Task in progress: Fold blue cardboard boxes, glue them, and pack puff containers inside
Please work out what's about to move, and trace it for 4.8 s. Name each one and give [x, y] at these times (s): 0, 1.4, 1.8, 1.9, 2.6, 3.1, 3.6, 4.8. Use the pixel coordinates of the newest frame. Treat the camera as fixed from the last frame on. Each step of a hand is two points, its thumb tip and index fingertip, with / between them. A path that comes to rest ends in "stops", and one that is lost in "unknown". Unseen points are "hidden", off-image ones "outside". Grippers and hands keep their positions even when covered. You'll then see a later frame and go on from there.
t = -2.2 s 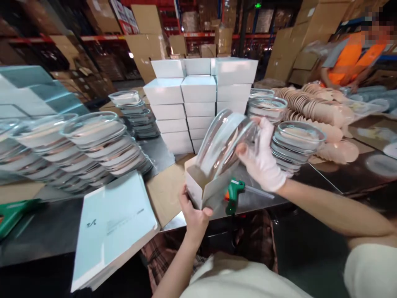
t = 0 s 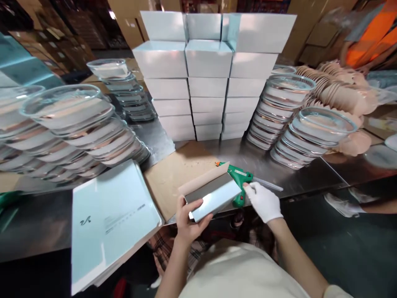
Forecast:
light blue cardboard box: [211, 197] [218, 217] [217, 215] [213, 217] [218, 224] [220, 225] [205, 200] [210, 35]
green hot glue gun: [239, 178] [246, 195] [239, 171] [232, 173] stops
left hand: [210, 212]/[201, 203] [212, 210]/[207, 204] [206, 212]/[200, 207] [199, 215]/[193, 209] [196, 214]/[179, 198] [196, 213]/[199, 211] [156, 188]/[168, 181] unknown
right hand: [242, 184]/[246, 189] [241, 206]/[245, 206] [235, 178]/[232, 183] [229, 173]/[228, 182] [242, 198]/[221, 193] [225, 209]/[220, 202] [224, 217]/[221, 221] [188, 209]/[190, 199]

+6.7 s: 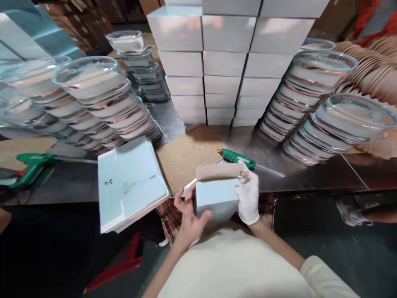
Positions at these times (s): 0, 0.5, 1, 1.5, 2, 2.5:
light blue cardboard box: [218, 197] [205, 196] [214, 198] [215, 201] [212, 199] [218, 204]
green hot glue gun: [238, 159] [238, 163] [256, 173] [236, 183] [241, 163] [237, 158]
left hand: [207, 208]/[199, 190] [193, 197]/[187, 190] [208, 186]/[202, 179] [211, 190]/[205, 183] [199, 193]/[193, 185] [200, 193]/[187, 177]
right hand: [233, 184]/[236, 174] [239, 171]/[245, 172] [238, 185]/[238, 181] [233, 193]/[240, 193] [240, 163]/[240, 172] [241, 177]/[223, 169]

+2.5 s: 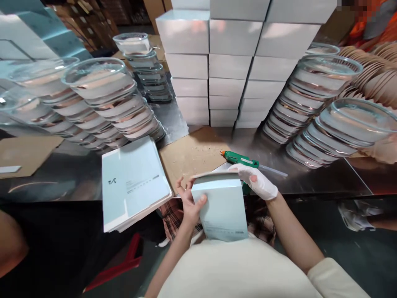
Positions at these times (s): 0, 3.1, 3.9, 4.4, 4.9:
light blue cardboard box: [221, 207] hidden [216, 176] [218, 195] [220, 197]
green hot glue gun: [241, 161] [241, 161] [246, 168] [268, 164] [244, 182]
right hand: [245, 180]/[226, 171] [258, 183]/[252, 158] [242, 178]/[248, 174] [251, 182]/[248, 179] [243, 195]/[248, 194]

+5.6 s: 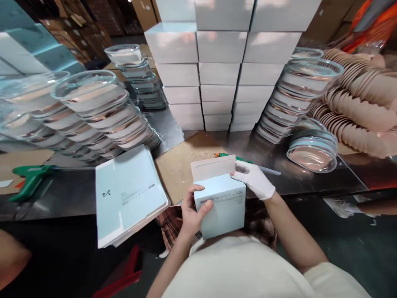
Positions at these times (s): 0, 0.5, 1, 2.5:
light blue cardboard box: [225, 15] [225, 15] [225, 15] [203, 27]
light blue cardboard box: [220, 203] [218, 213] [213, 186] [161, 25]
stack of light blue boxes: [220, 70] [220, 70] [220, 70] [208, 77]
right hand: [232, 171]/[230, 165] [228, 196]/[218, 190] [225, 207]/[223, 212] [248, 126]/[256, 121]

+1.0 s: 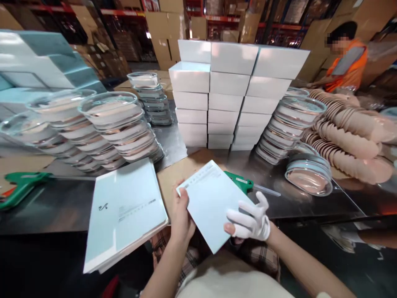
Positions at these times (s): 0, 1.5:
light blue cardboard box: [233, 58] [214, 69]
light blue cardboard box: [214, 205] [182, 66]
stack of light blue boxes: [227, 98] [210, 104]
right hand: [226, 229]/[224, 234] [246, 147]/[254, 143]

